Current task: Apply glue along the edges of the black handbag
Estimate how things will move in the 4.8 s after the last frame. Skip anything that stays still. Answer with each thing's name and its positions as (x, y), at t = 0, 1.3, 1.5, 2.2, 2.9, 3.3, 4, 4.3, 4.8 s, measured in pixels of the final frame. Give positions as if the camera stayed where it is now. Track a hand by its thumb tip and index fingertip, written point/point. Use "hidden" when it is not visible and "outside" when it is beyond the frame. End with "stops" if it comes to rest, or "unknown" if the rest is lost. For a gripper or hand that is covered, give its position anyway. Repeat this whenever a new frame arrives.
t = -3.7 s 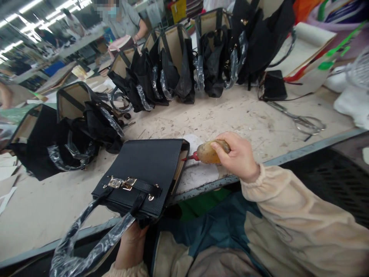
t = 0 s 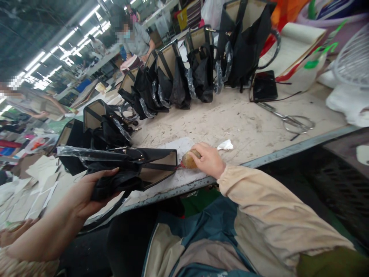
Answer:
black handbag: (130, 168) (151, 150) (152, 145) (152, 140) (154, 137) (157, 135) (160, 133) (162, 132) (165, 133)
amber glue bottle with red nozzle: (190, 160) (198, 154) (197, 157) (195, 160) (199, 154) (203, 147) (205, 146) (205, 147) (205, 142)
left hand: (118, 174)/(119, 170) (138, 146)/(139, 142) (142, 139)/(143, 136) (145, 135)/(145, 132) (148, 130)/(147, 127) (150, 128)/(150, 125) unknown
right hand: (190, 154)/(191, 154) (199, 149)/(200, 148) (197, 152)/(198, 151) (197, 156)/(197, 155) (201, 150)/(201, 149) (206, 144)/(206, 143) (208, 140)/(208, 141) stops

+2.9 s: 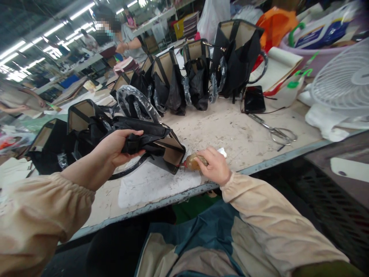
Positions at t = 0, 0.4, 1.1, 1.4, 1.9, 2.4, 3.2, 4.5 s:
black handbag: (149, 143) (152, 142) (155, 140) (157, 139) (160, 139) (161, 139) stops
amber glue bottle with red nozzle: (194, 162) (198, 155) (200, 153) (200, 155) (200, 150) (197, 153) (198, 149) (201, 144)
right hand: (196, 158)/(196, 157) (201, 152)/(201, 151) (203, 148)/(203, 148) (202, 150)/(202, 149) (203, 148)/(202, 147) (200, 153)/(199, 151) (204, 151)/(200, 149) (208, 146)/(202, 142)

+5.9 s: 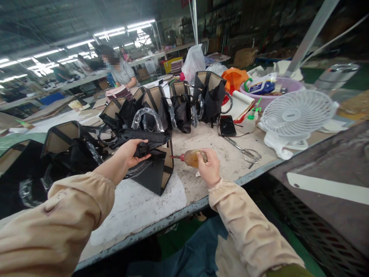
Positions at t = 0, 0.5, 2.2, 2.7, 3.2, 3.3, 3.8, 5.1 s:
amber glue bottle with red nozzle: (193, 158) (195, 155) (194, 152) stops
right hand: (199, 153)/(198, 153) (201, 150)/(200, 149) (201, 146)/(200, 145) (201, 145)/(201, 145) (201, 145)/(200, 144) (202, 143)/(201, 143) (202, 145)/(201, 144) (200, 146)/(199, 145)

